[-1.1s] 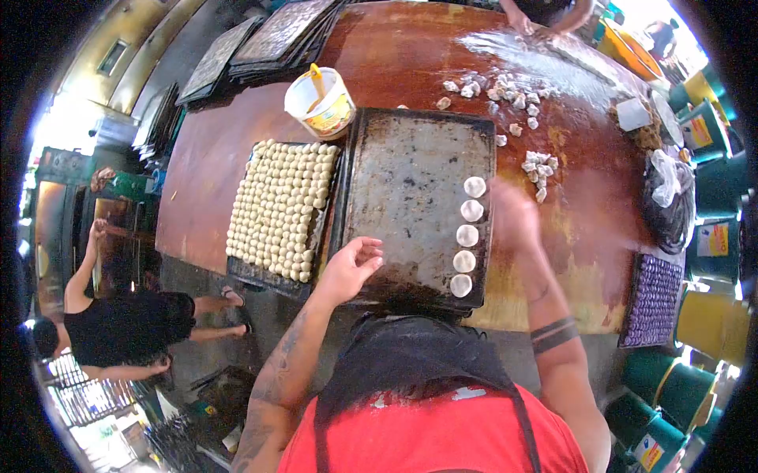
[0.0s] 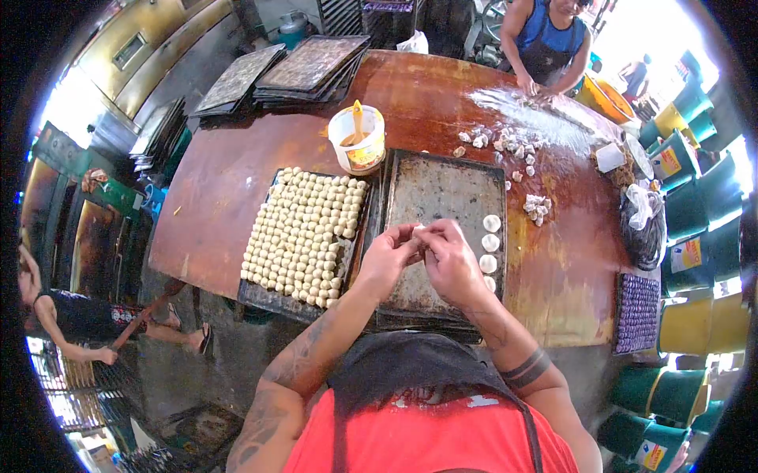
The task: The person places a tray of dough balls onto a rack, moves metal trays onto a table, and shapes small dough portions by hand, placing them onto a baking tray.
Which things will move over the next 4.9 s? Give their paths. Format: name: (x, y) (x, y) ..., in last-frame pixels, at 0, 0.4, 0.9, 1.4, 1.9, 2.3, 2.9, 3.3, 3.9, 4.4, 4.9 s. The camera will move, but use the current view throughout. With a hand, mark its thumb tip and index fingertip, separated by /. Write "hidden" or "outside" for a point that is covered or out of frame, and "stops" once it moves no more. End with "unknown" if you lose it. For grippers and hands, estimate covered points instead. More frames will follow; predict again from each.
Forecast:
small white dough portion: (418, 231) (450, 228) (464, 233) (471, 239) (484, 219) (493, 205) stops
small white dough portion: hidden hidden hidden hidden hidden (541, 208) (425, 243) (442, 242) (449, 212) (477, 217) (502, 180)
left hand: (418, 238)/(421, 227) (445, 229)/(448, 218) (475, 228)/(473, 219) (488, 242)/(482, 225) (431, 283)/(427, 279) (354, 274)/(347, 275) (428, 246)/(426, 233) (433, 237)/(435, 225) (452, 215)/(448, 206) (478, 215)/(477, 211) (462, 238)/(448, 218)
right hand: (428, 245)/(428, 230) (459, 223)/(459, 221) (475, 246)/(479, 227) (494, 236)/(495, 228) (498, 215)/(500, 200) (540, 216)/(542, 208) (440, 248)/(438, 236) (440, 248)/(441, 231) (463, 230)/(463, 211) (474, 224)/(479, 215) (507, 179)/(509, 171)

